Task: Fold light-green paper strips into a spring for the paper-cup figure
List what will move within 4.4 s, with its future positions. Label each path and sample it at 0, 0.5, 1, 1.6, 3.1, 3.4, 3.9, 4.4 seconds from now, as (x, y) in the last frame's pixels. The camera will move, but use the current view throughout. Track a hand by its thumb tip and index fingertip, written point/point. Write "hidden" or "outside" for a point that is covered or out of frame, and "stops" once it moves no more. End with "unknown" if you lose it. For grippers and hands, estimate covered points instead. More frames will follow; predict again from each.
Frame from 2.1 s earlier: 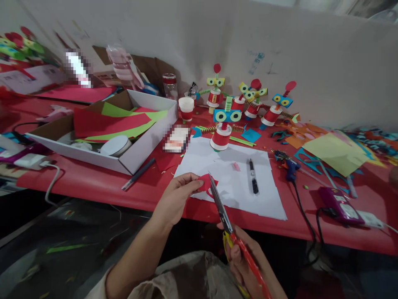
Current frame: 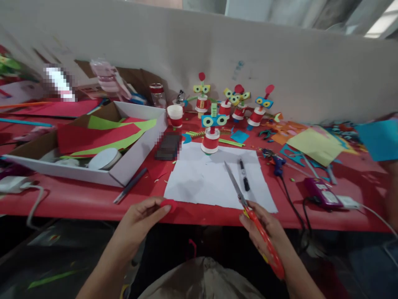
red paper circle: (168, 205) (199, 183) (203, 169) (212, 165) (211, 157) (210, 155) (213, 167) (213, 164)
scissors with red and yellow handles: (250, 214) (264, 179) (268, 183) stops
black marker pen: (244, 175) (244, 175) (246, 170) (251, 163) (246, 174) (250, 177) stops
left hand: (175, 207)/(172, 207) (202, 186)/(199, 185) (206, 167)/(202, 171) (215, 160)/(217, 158) (204, 158)/(209, 157) (205, 158)/(211, 157) (206, 165)/(215, 170) (211, 161)/(215, 163)
right hand: (240, 213)/(240, 202) (262, 181)/(265, 175) (247, 175)/(246, 169) (246, 166)/(247, 161) (248, 176)/(239, 168) (275, 166)/(273, 163) (281, 164)/(283, 166) (269, 169)/(274, 171)

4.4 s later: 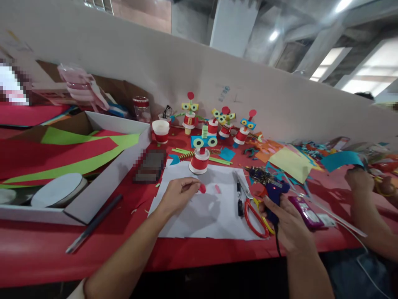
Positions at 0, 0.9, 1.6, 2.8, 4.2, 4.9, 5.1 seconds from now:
red paper circle: (202, 189) (198, 188) (198, 189) (197, 188) (200, 181) (207, 178) (236, 134)
blue hot glue gun: (271, 189) (236, 202) (232, 202) hidden (255, 175) (258, 175) hidden
left hand: (200, 185)/(204, 187) (198, 186)/(198, 184) (199, 187)/(199, 185) (200, 187)/(199, 185) (199, 183)/(194, 183) (195, 174)/(192, 179) (183, 143)/(182, 141)
right hand: (260, 195)/(264, 195) (233, 213)/(230, 219) (231, 213)/(231, 223) unknown

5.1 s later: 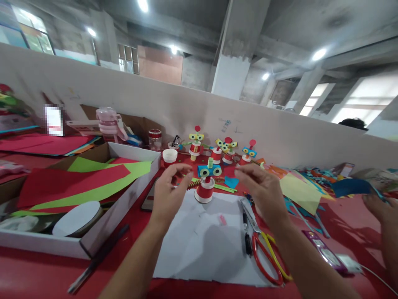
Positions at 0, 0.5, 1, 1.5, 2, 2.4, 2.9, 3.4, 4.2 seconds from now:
red paper circle: (238, 169) (214, 153) (211, 155) stops
left hand: (192, 175)/(191, 173) (212, 166)/(208, 154) (214, 166)/(209, 161) (214, 166)/(210, 161) (214, 164)/(211, 161) (213, 163)/(210, 161) (212, 165)/(211, 159) (187, 153)/(185, 155) (200, 239)/(197, 252)
right hand: (234, 174)/(231, 173) (216, 152)/(217, 151) (213, 154)/(214, 154) (212, 155)/(213, 155) (214, 158)/(213, 156) (215, 157)/(212, 156) (216, 159)/(215, 151) (247, 177)/(244, 172) (209, 254)/(197, 255)

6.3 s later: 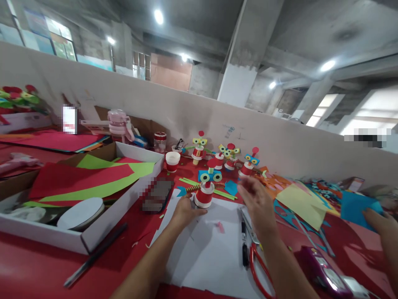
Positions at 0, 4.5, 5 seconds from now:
right hand: (236, 187)/(236, 180) (209, 163)/(212, 164) (209, 162)/(211, 165)

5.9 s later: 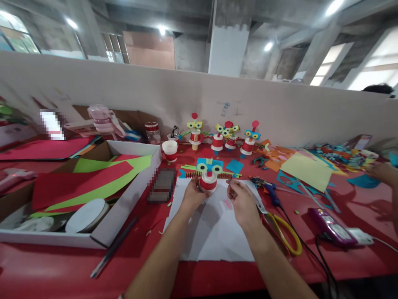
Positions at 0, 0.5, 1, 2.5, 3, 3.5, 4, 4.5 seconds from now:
red paper circle: (210, 153) (210, 148) (210, 144) (192, 120) (194, 119) (189, 120) (191, 120) (211, 111)
paper-cup figure with blue face and spring arms: (208, 182) (208, 179) (214, 179) (191, 147) (192, 147) (192, 146) (193, 146) (206, 139)
left hand: (211, 193)/(205, 180) (214, 191)/(210, 182) (214, 194)/(209, 181) (208, 196)/(213, 190) stops
right hand: (230, 182)/(229, 184) (214, 191)/(219, 178) (212, 186)/(214, 176) (188, 153)/(194, 148) (190, 151)/(194, 146) (190, 151)/(194, 145) (191, 151)/(194, 145) (203, 145)/(206, 138)

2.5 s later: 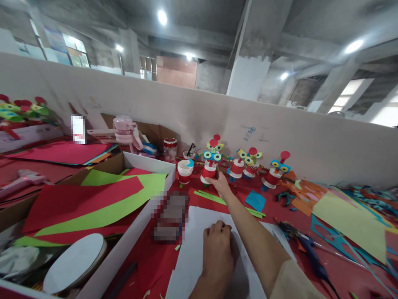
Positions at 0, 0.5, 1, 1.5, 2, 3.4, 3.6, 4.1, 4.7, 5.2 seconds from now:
red paper circle: (214, 143) (216, 142) (210, 142) (212, 142) (238, 136) (240, 152) (244, 153) stops
paper-cup figure with blue face and spring arms: (209, 172) (210, 171) (210, 171) (210, 170) (227, 166) (238, 180) stops
right hand: (205, 178)/(211, 172) (206, 176)/(211, 170) (207, 176)/(211, 169) (207, 176)/(211, 168) (224, 173)/(226, 164) (234, 187)/(237, 177) (235, 187)/(238, 178) (234, 187)/(238, 178) (238, 191)/(241, 187) (261, 199)/(265, 205)

